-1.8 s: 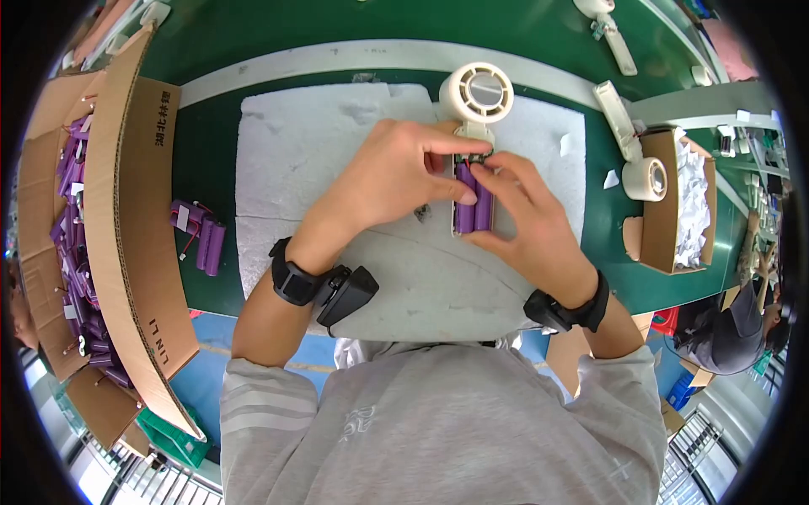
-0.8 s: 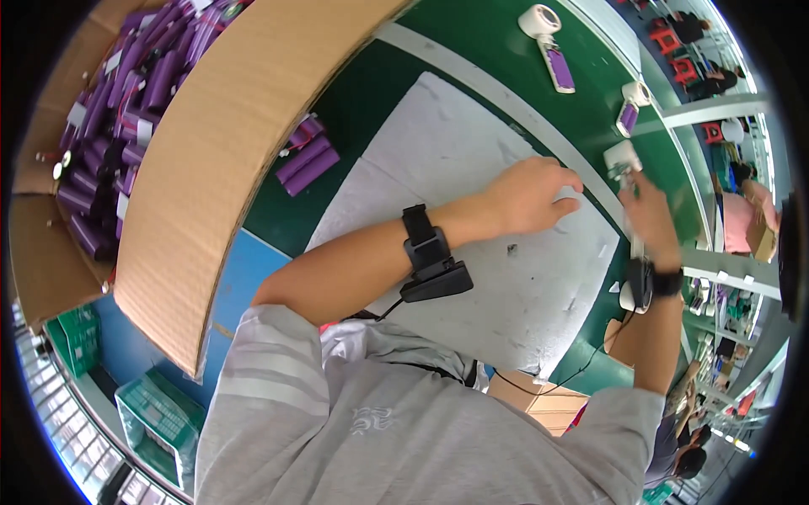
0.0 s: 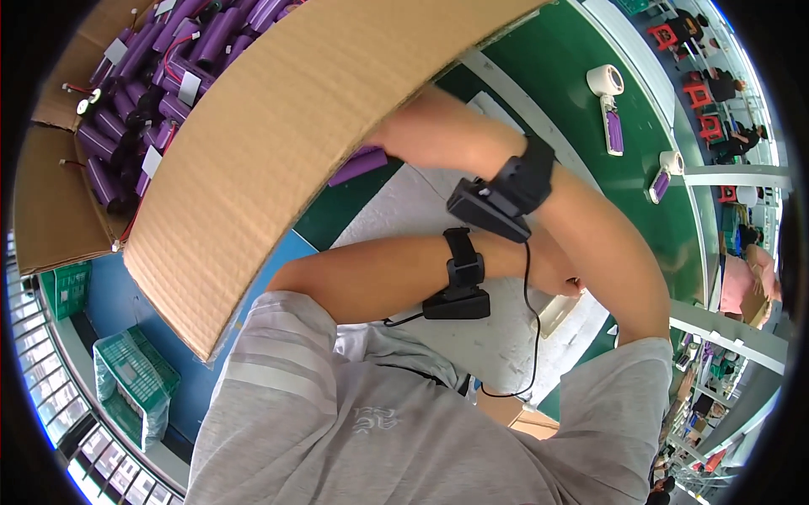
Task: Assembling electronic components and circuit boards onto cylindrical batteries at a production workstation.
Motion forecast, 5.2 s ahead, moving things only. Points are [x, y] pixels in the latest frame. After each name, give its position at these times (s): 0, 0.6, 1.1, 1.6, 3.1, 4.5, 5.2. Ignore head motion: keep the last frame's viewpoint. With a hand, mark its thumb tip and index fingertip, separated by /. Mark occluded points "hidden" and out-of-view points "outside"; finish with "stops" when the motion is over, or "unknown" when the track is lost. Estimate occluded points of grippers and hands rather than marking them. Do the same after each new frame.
white handheld fan housing: [559, 309] [582, 276] [578, 277] stops
purple two-cell battery pack: [506, 216] [611, 309] [583, 307] [580, 309] [580, 309] stops
left hand: [579, 292]/[584, 280] [560, 286]/[568, 267] [546, 280]/[567, 272] [549, 264]/[566, 270] [571, 290]/[571, 283] [565, 283]/[583, 271] [563, 279]/[586, 274]
right hand: [362, 140]/[344, 124] [611, 288]/[602, 295] [560, 287]/[571, 284] [556, 290]/[566, 289] [567, 299]/[571, 295] stops

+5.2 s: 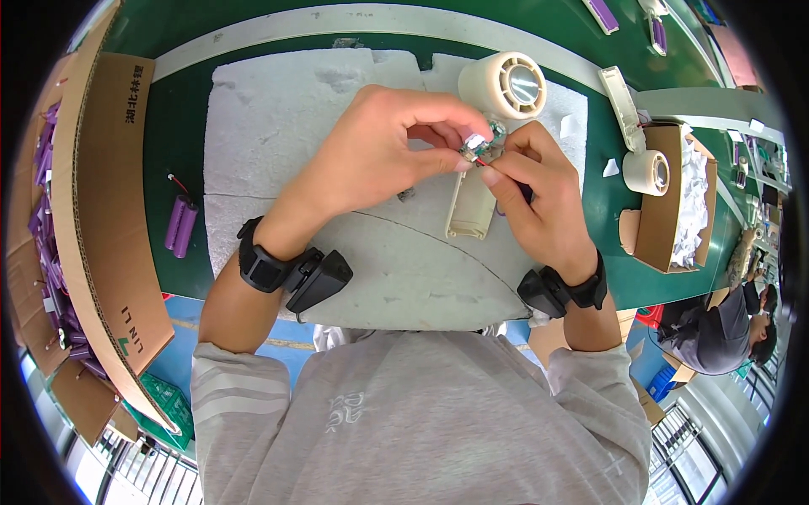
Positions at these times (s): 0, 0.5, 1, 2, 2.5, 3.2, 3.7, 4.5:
small green circuit board: [478, 148] [490, 146] [495, 142] [481, 144] [479, 139] [491, 141] [483, 157] [478, 153]
left hand: [459, 160]/[486, 135] [462, 156]/[498, 124] [463, 155]/[480, 135] [453, 159]/[488, 124] [456, 160]/[485, 124] [461, 154]/[494, 132] [469, 163]/[499, 149] [455, 171]/[490, 149]
right hand: [486, 178]/[489, 173] [487, 162]/[495, 136] [486, 156]/[496, 124] [489, 154]/[496, 138] [487, 150]/[494, 130] [494, 150]/[504, 136] [539, 208]/[546, 192] [529, 209]/[535, 203]

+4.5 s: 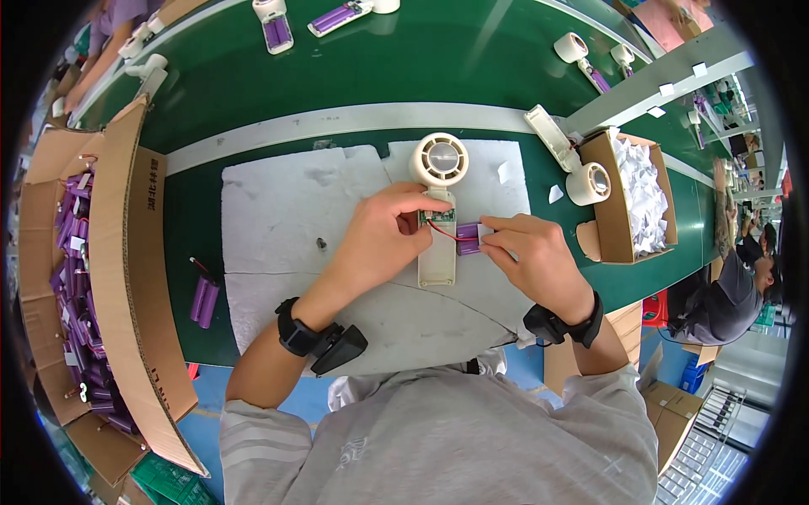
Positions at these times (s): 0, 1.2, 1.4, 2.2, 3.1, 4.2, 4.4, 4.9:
white handheld fan housing: [437, 210] [416, 212] [424, 212] [426, 211] [419, 210] [428, 208] [431, 207] [434, 203]
purple two-cell battery pack: [474, 237] [465, 239] [469, 239] [480, 237] [478, 260] [438, 255] [438, 253] [438, 248]
left hand: [423, 233]/[447, 209] [415, 229]/[436, 206] [419, 229]/[441, 206] [419, 231]/[442, 209] [415, 225]/[434, 196] [414, 220]/[437, 199] stops
right hand: [490, 249]/[493, 242] [480, 254]/[486, 248] [485, 253]/[489, 247] [532, 218]/[535, 214] [499, 288]/[449, 228] [447, 285]/[443, 249] [448, 284]/[444, 251] [439, 272]/[437, 219]

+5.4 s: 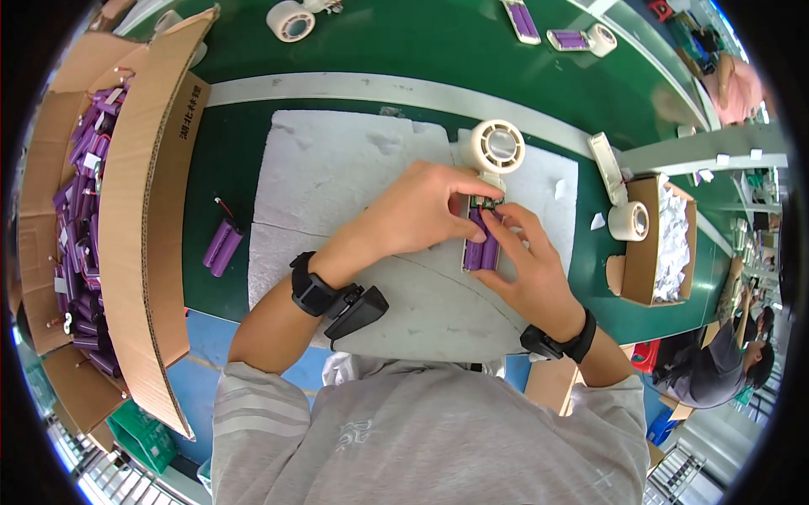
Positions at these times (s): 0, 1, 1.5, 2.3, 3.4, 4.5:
white handheld fan housing: [488, 194] [541, 92] [562, 48] stops
white handheld fan housing: [303, 15] outside [532, 121] [479, 209] [491, 195] [490, 194]
white handheld fan housing: hidden hidden [526, 75] [598, 181] stops
purple two-cell battery pack: [482, 240] [555, 123] [580, 76] stops
purple two-cell battery pack: [222, 247] [222, 247] [222, 247] [228, 233] [526, 239] [533, 220]
small green circuit board: hidden hidden hidden [449, 214] [459, 208] [459, 197]
left hand: [475, 235]/[503, 190] [454, 149]/[453, 117] [442, 113]/[439, 93] [241, 230]/[226, 203] [450, 222]/[472, 196] [467, 219]/[478, 203]
right hand: [480, 272]/[484, 216] outside [550, 148]/[562, 125] [494, 225]/[500, 229] [486, 234]/[500, 214] [500, 226]/[508, 216]

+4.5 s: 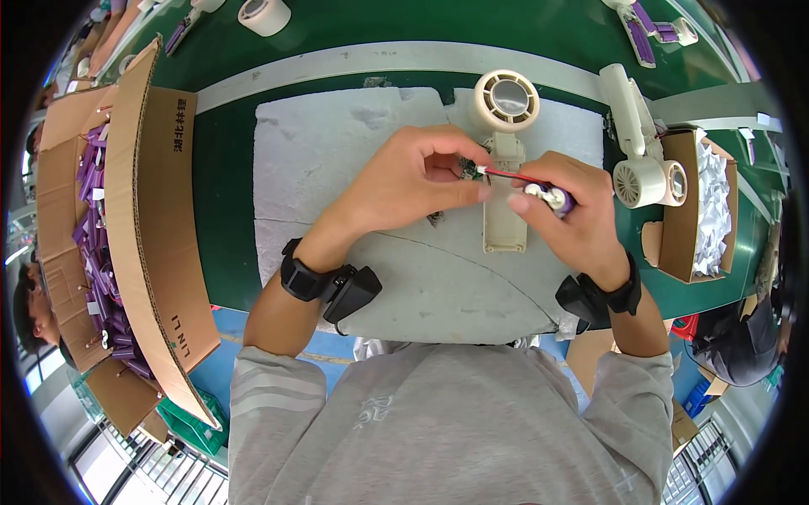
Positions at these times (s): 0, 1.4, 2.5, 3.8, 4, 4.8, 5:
small green circuit board: [469, 169] [479, 163] [503, 164] [513, 173] [516, 172] [518, 171] [518, 179]
left hand: [480, 193]/[492, 174] [474, 188]/[486, 151] [479, 176]/[496, 148] [496, 194]/[507, 165] [501, 195]/[509, 164] [505, 190]/[507, 164] [504, 180]/[518, 164]
right hand: [517, 201]/[526, 188] [504, 195]/[508, 186] [503, 180]/[512, 153] [522, 183]/[527, 161] stops

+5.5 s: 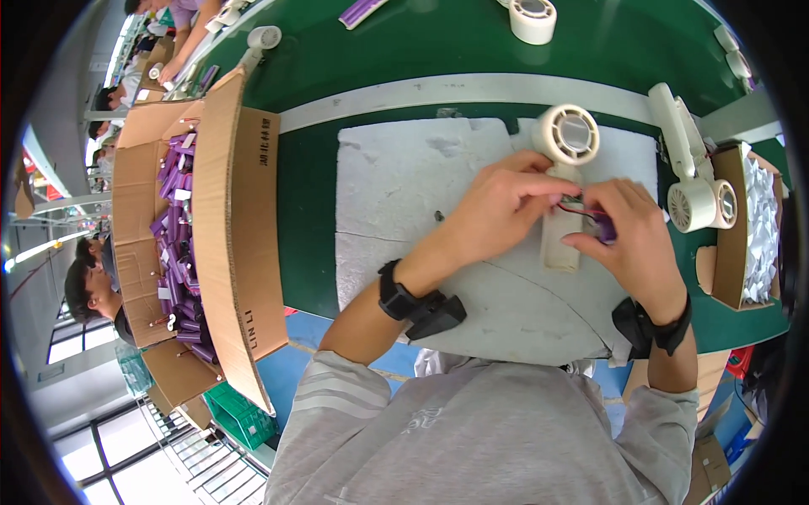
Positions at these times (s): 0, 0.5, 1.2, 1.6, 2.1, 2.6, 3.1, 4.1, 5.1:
white handheld fan housing: [565, 187] [546, 182] [548, 181] stops
purple two-cell battery pack: [605, 227] [584, 219] [586, 219] [586, 219] [587, 218] [595, 218] [595, 224] [558, 245] [550, 232]
small green circuit board: [570, 199] [547, 188] [548, 186] [551, 184] [551, 183] [550, 184] [549, 185] [554, 198] [549, 193]
left hand: [546, 202]/[572, 187] [528, 205]/[555, 183] [532, 200]/[556, 179] [534, 201]/[560, 180] [535, 199]/[559, 179] [537, 198]/[561, 179] [538, 201]/[560, 180] [536, 205]/[561, 184] [545, 227]/[563, 186]
right hand: [580, 227]/[594, 199] [601, 233]/[604, 217] [610, 225]/[612, 219] [612, 226]/[612, 220] [611, 225]/[610, 219] [696, 195]/[696, 189] [597, 246]/[585, 197] [563, 283]/[559, 219] [555, 268]/[567, 244]

